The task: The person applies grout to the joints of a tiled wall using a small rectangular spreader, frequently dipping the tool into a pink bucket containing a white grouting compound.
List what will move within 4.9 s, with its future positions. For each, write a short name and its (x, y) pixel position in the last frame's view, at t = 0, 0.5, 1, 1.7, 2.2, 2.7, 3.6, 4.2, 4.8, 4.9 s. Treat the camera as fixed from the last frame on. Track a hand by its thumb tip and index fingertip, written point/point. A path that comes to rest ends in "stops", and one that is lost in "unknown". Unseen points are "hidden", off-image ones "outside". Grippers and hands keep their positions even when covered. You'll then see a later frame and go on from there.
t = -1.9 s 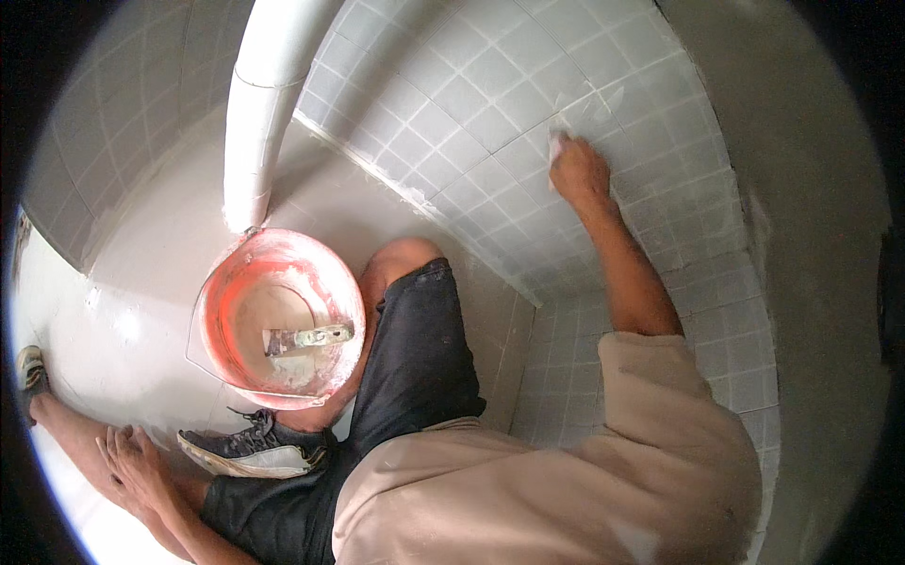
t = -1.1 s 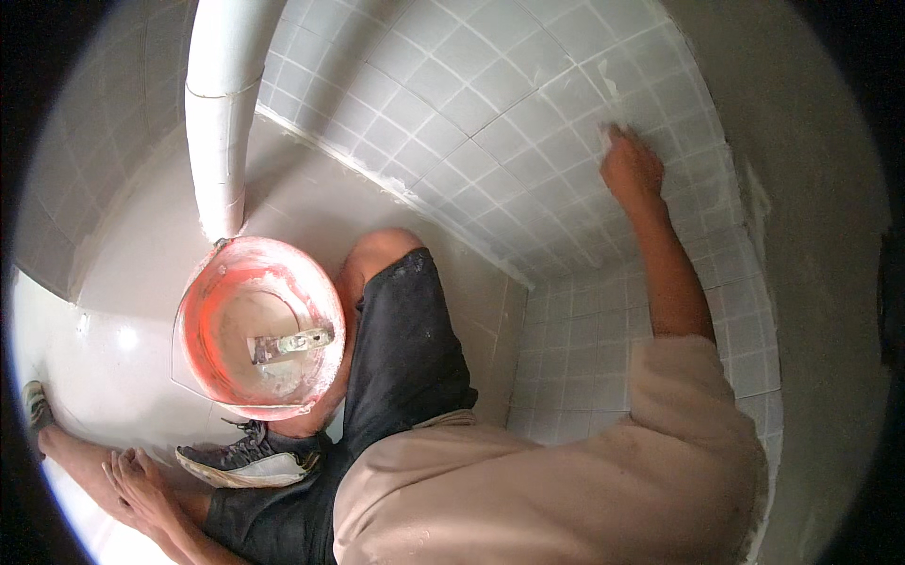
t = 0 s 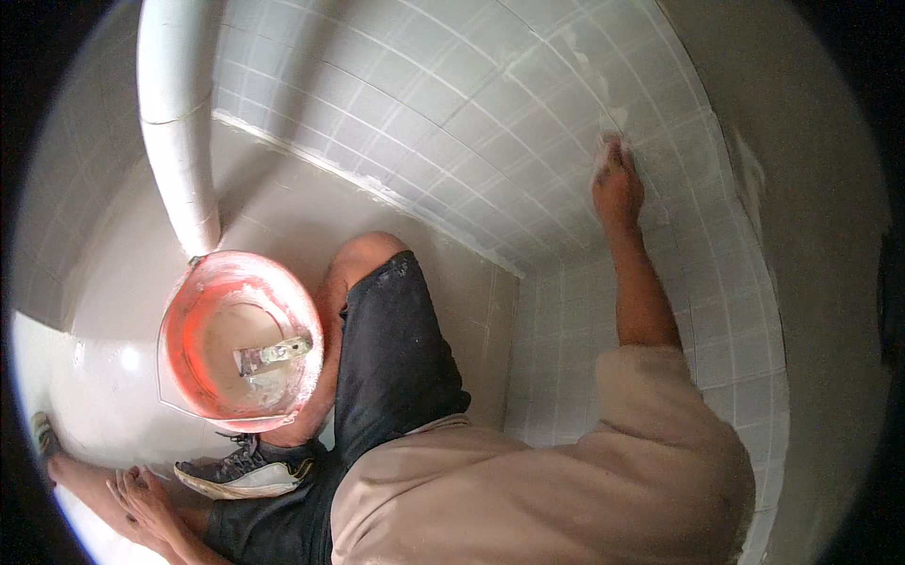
small pink and white rectangular grout spreader: (604, 157) (603, 166) (625, 156) (627, 150) (562, 163) (636, 208) (509, 87) (503, 173) (561, 205) (589, 182)
left hand: (144, 475)/(137, 479) (143, 469)/(134, 472) (145, 466)/(137, 466) (143, 467)/(136, 470) (143, 466)/(137, 471) (145, 459)/(137, 463) (142, 483)/(129, 479) (139, 466)/(129, 467) (127, 467)/(113, 465) (125, 465)/(111, 464)
right hand: (609, 167)/(614, 140) (599, 173)/(609, 151) (630, 163)/(646, 145) (634, 161)/(645, 141) (574, 161)/(581, 137) (643, 205)/(647, 195) (528, 93)/(525, 66) (517, 172)/(513, 152) (576, 211)/(581, 189) (593, 191)/(604, 167)

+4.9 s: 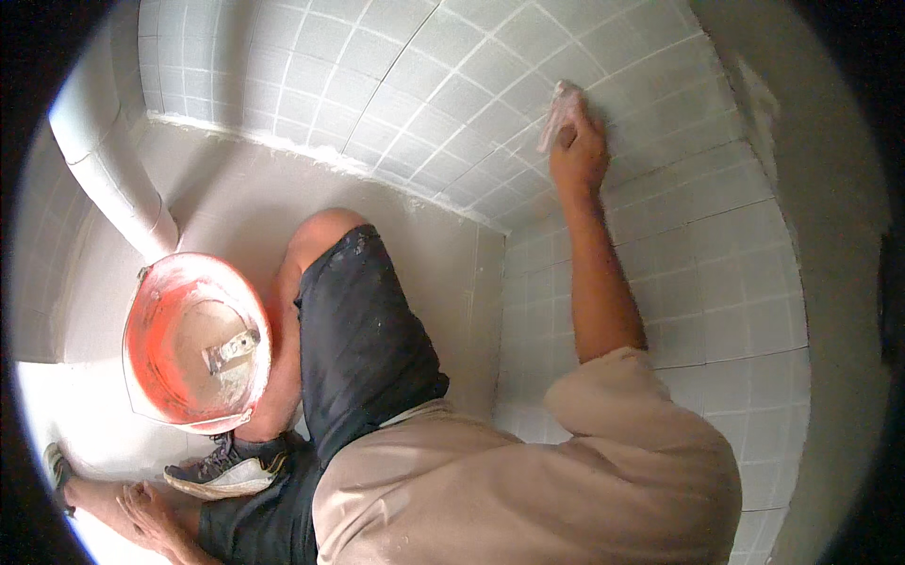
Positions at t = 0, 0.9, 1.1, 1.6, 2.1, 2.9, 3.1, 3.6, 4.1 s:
small pink and white rectangular grout spreader: (557, 116) (471, 215) (477, 228) (494, 254) (483, 250) (422, 226) (421, 212) (374, 157) (293, 196)
left hand: (127, 483)/(116, 484) (150, 512)/(142, 510) (154, 535)/(147, 535) (144, 538)/(137, 538) (144, 546)/(136, 547) outside (151, 546)/(142, 547) (138, 500)/(123, 491) (288, 211)/(283, 183)
right hand: (563, 125)/(573, 97) (478, 212)/(484, 203) (472, 225)/(473, 221) (501, 253)/(501, 246) (489, 248)/(487, 248) (427, 221)/(428, 218) (427, 209)/(429, 202) (391, 152)/(375, 143) (321, 180)/(286, 186)

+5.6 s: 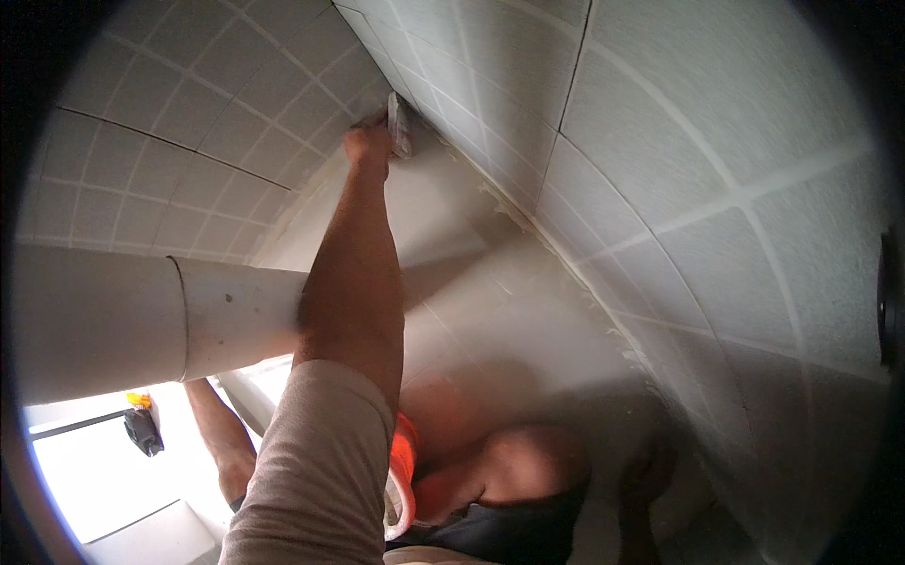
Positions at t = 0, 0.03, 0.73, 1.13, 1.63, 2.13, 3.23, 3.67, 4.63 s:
small pink and white rectangular grout spreader: (397, 124) (398, 125) (423, 143) (459, 181) (526, 244) (401, 143) (379, 125) (401, 137) (505, 235)
left hand: (386, 124)/(385, 118) (389, 128)/(389, 121) (417, 135)/(419, 128) (453, 172)/(457, 161) (520, 238)/(524, 224) (386, 145)/(388, 126) (368, 123)/(373, 109) (392, 133)/(401, 120) (510, 228)/(512, 208)
right hand: (642, 451)/(657, 438) (641, 452)/(657, 439) (646, 452)/(660, 436) (644, 450)/(657, 431) (648, 449)/(664, 427) (642, 445)/(659, 425) (644, 449)/(654, 433) (643, 450)/(653, 433) (659, 487)/(676, 470)

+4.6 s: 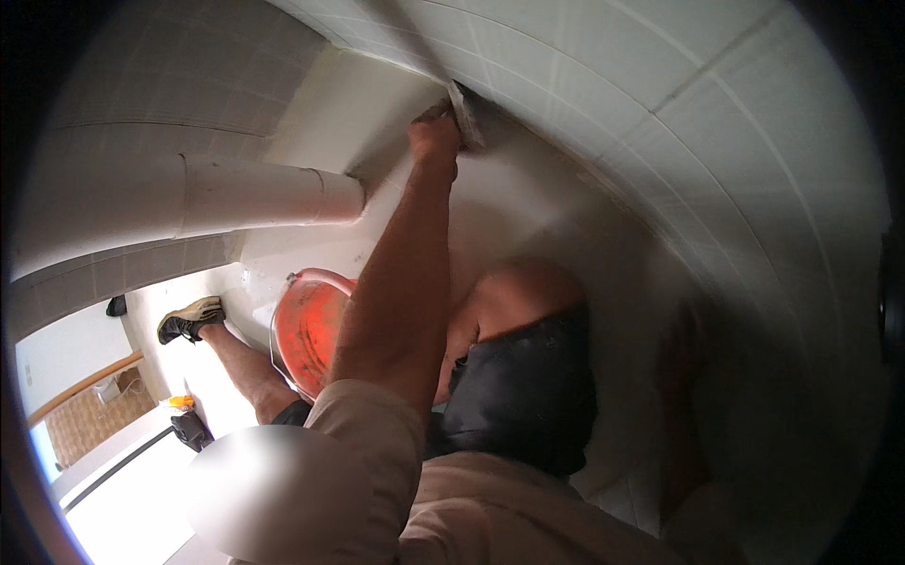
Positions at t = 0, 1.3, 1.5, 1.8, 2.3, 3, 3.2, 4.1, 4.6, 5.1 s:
small pink and white rectangular grout spreader: (465, 114) (631, 228) (662, 254) (695, 335) (502, 137) (505, 128) (527, 143) (624, 229) (675, 283) (673, 354)
left hand: (466, 107)/(466, 94) (628, 222)/(632, 206) (656, 252)/(661, 236) (679, 325)/(686, 310) (495, 144)/(484, 123) (500, 131)/(500, 114) (520, 138)/(521, 128) (620, 227)/(624, 208) (677, 285)/(681, 267) (653, 359)/(665, 349)
right hand: (678, 333)/(690, 310) (694, 329)/(710, 314) (701, 332)/(718, 318) (701, 330)/(712, 315) (700, 324)/(716, 312) (696, 330)/(715, 318) (695, 329)/(715, 318) (699, 332)/(718, 322) (712, 340)/(719, 338) (698, 341)/(699, 335)

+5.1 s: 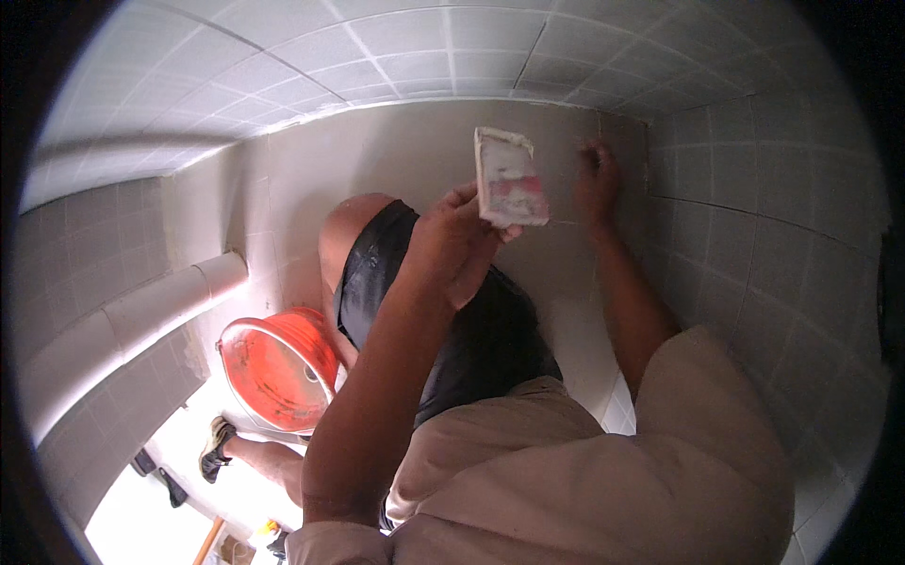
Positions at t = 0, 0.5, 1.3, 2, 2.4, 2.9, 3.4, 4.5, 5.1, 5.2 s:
small pink and white rectangular grout spreader: (511, 178) (483, 237) (501, 94) (523, 89) (489, 77) (523, 103) (566, 78) (540, 33) (564, 132) (560, 145)
left hand: (490, 198)/(503, 182) (433, 294)/(464, 284) (313, 481)/(304, 476) (315, 473)/(309, 468) stops
right hand: (575, 155)/(575, 151) (517, 216)/(482, 205) (505, 102)/(518, 85) (516, 87)/(517, 77) (505, 77)/(500, 68) (531, 100)/(520, 87) (573, 74)/(579, 35) (563, 68)/(569, 15) (571, 129)/(563, 113) (601, 138)/(590, 125)

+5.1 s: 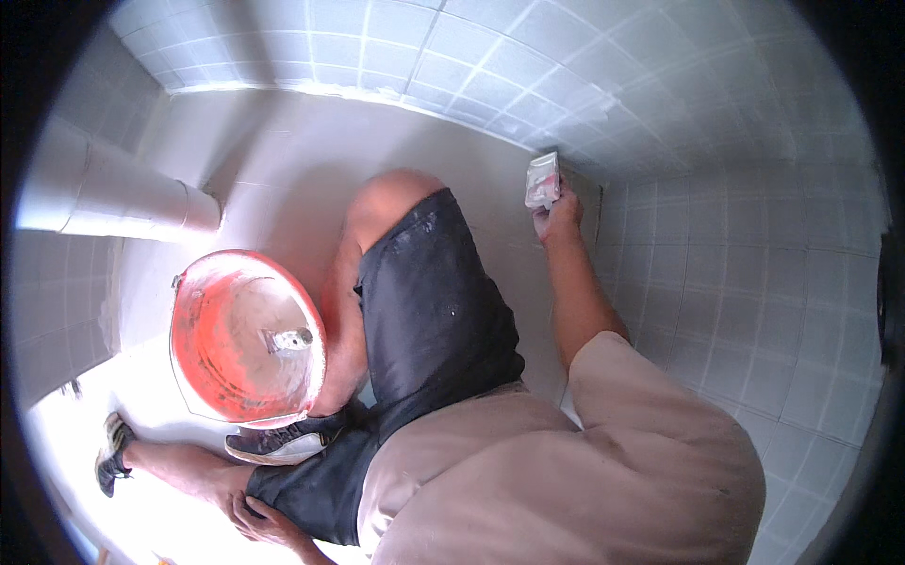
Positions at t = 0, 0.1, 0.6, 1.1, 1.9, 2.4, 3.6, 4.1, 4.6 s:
small pink and white rectangular grout spreader: (542, 181) (532, 192) (555, 183) (529, 165) (480, 150) (430, 127) (293, 114) (252, 115) (265, 251)
left hand: (246, 499)/(236, 496) (247, 500)/(236, 496) (242, 498)/(232, 496) (242, 498)/(232, 495) (255, 532)/(244, 531) (251, 518)/(238, 517) (245, 502)/(240, 502) stops
right hand: (549, 179)/(544, 167) (565, 190)/(557, 181) (577, 187)/(571, 180) (530, 162)/(524, 162) (492, 149)/(489, 148) (430, 128)/(431, 128) (293, 101)/(294, 89) (263, 92)/(248, 101) (275, 224)/(250, 227)

